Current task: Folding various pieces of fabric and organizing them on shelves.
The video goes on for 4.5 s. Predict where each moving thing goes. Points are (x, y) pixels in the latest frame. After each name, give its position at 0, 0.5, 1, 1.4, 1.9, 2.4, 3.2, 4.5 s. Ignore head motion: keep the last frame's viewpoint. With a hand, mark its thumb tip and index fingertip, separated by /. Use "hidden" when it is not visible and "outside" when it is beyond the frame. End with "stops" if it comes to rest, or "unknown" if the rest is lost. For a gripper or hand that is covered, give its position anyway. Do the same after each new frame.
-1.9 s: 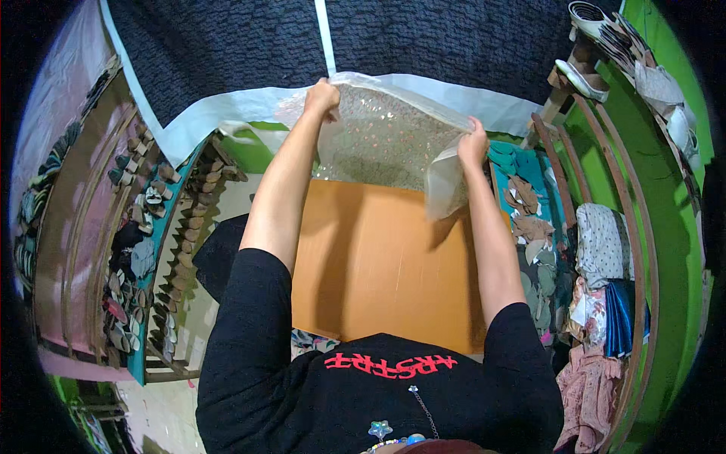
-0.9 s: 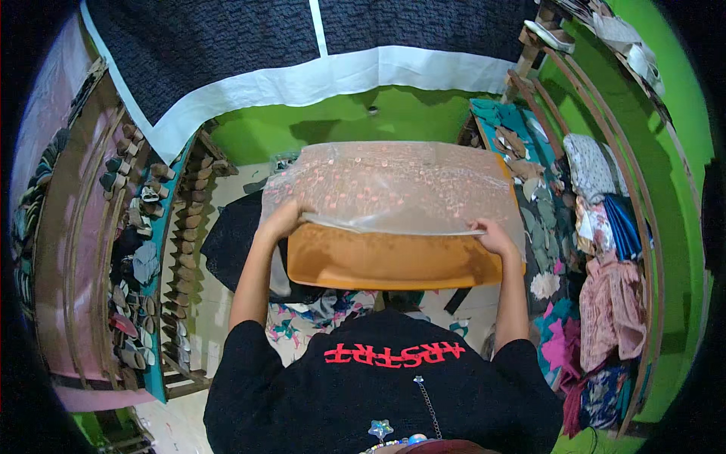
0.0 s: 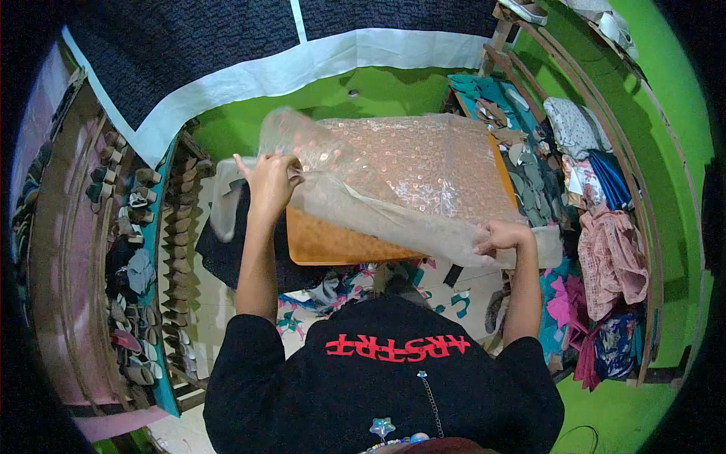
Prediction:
beige sequined sheer fabric: (397, 187) (396, 198) (397, 197) (394, 190) (399, 164) (389, 171) (386, 211) (379, 206)
left hand: (305, 184)/(295, 179) (387, 196)/(389, 185) (359, 281)/(373, 270) (315, 242)/(324, 236) (299, 172)/(296, 170) (361, 249)/(355, 232) (324, 244)/(307, 240) (343, 232)/(335, 231)
right hand: (480, 255)/(483, 250) (473, 259)/(474, 261) (486, 197)/(490, 199) (467, 138)/(478, 136) (407, 185)/(414, 168) (404, 225)/(400, 200) (406, 221)/(413, 197) (432, 154)/(441, 149)

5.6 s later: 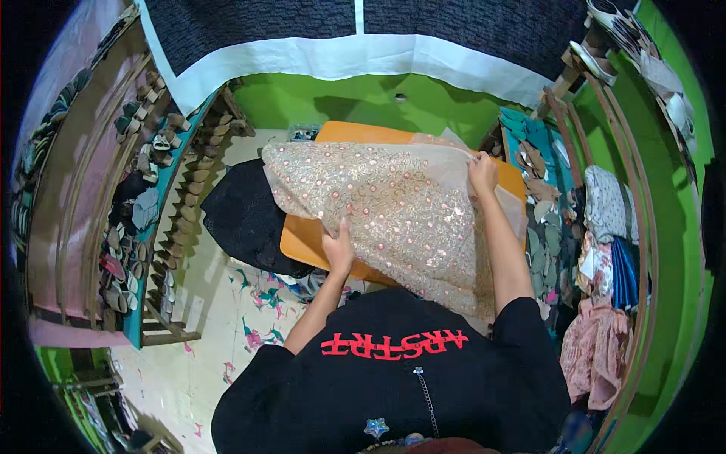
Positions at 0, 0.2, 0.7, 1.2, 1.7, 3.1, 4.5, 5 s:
beige sequined sheer fabric: (406, 207) (408, 196) (415, 197) (407, 203) (391, 207) (394, 196) (397, 191) (386, 191)
left hand: (343, 221)/(331, 217) (367, 216)/(347, 210) (335, 200)/(326, 207) (312, 201)/(302, 200) (304, 225)/(287, 221) (368, 241)/(356, 237) (379, 244)/(371, 241) (381, 243)/(382, 251)
right hand: (468, 161)/(476, 156) (476, 152)/(481, 152) (415, 230)/(427, 209) (417, 231)/(431, 211) (420, 243)/(434, 225) (422, 218)/(441, 199) (424, 186)/(434, 170) (430, 164)/(447, 141)

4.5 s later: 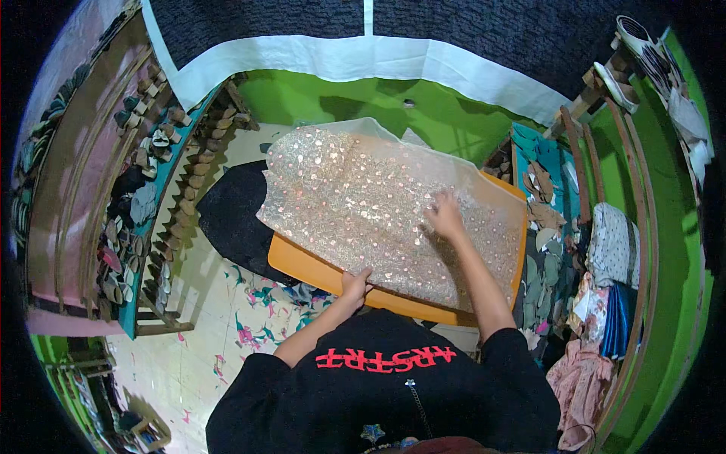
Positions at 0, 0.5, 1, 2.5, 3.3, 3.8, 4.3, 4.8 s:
beige sequined sheer fabric: (395, 216) (384, 214) (382, 211) (404, 214) (415, 244) (405, 255) (400, 266) (405, 270)
left hand: (371, 269)/(363, 264) (372, 269)/(374, 276) (361, 269)/(355, 263) (323, 231)/(320, 228) (329, 257)/(324, 243) (314, 259)/(309, 259) (358, 264)/(360, 238) (372, 273)/(372, 241)
right hand: (423, 213)/(436, 195) (433, 187)/(454, 163) (442, 171)/(441, 164) (493, 255)/(480, 264) (446, 332)/(460, 326) (452, 337)/(461, 337) (442, 342)/(477, 343) (477, 332)/(505, 338)

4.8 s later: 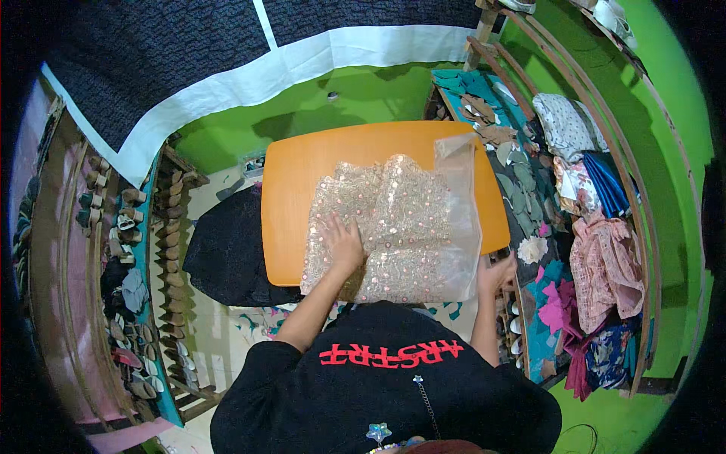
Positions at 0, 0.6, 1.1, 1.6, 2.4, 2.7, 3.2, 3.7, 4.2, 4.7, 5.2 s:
beige sequined sheer fabric: (394, 233) (394, 227) (396, 223) (399, 221) (389, 214) (393, 203) (388, 204) (360, 219) (383, 217) (361, 220) (346, 214)
left hand: (366, 249)/(353, 220) (406, 253)/(393, 220) unknown
right hand: (486, 259)/(514, 252) (463, 192)/(480, 183) (444, 196)/(449, 190) (456, 213)/(443, 209) (440, 168)/(446, 151) (382, 235)/(391, 207) (384, 236)/(386, 210) (353, 252)/(353, 231) (392, 233)/(391, 223) (380, 195)/(391, 192) (370, 266)/(367, 231)

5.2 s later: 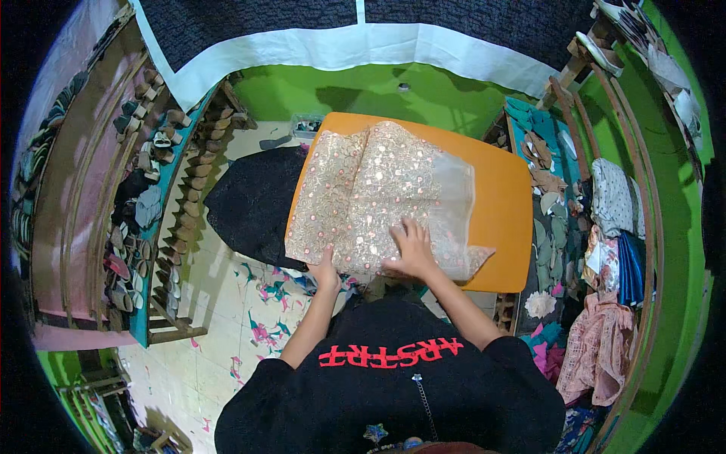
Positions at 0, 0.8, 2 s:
beige sequined sheer fabric: (380, 204) (390, 205) (418, 231)
left hand: (331, 249)/(313, 241) (303, 246)/(284, 239) (377, 212)/(387, 217)
right hand: (386, 262)/(395, 228) (401, 263)/(389, 247) (442, 225)/(446, 207)

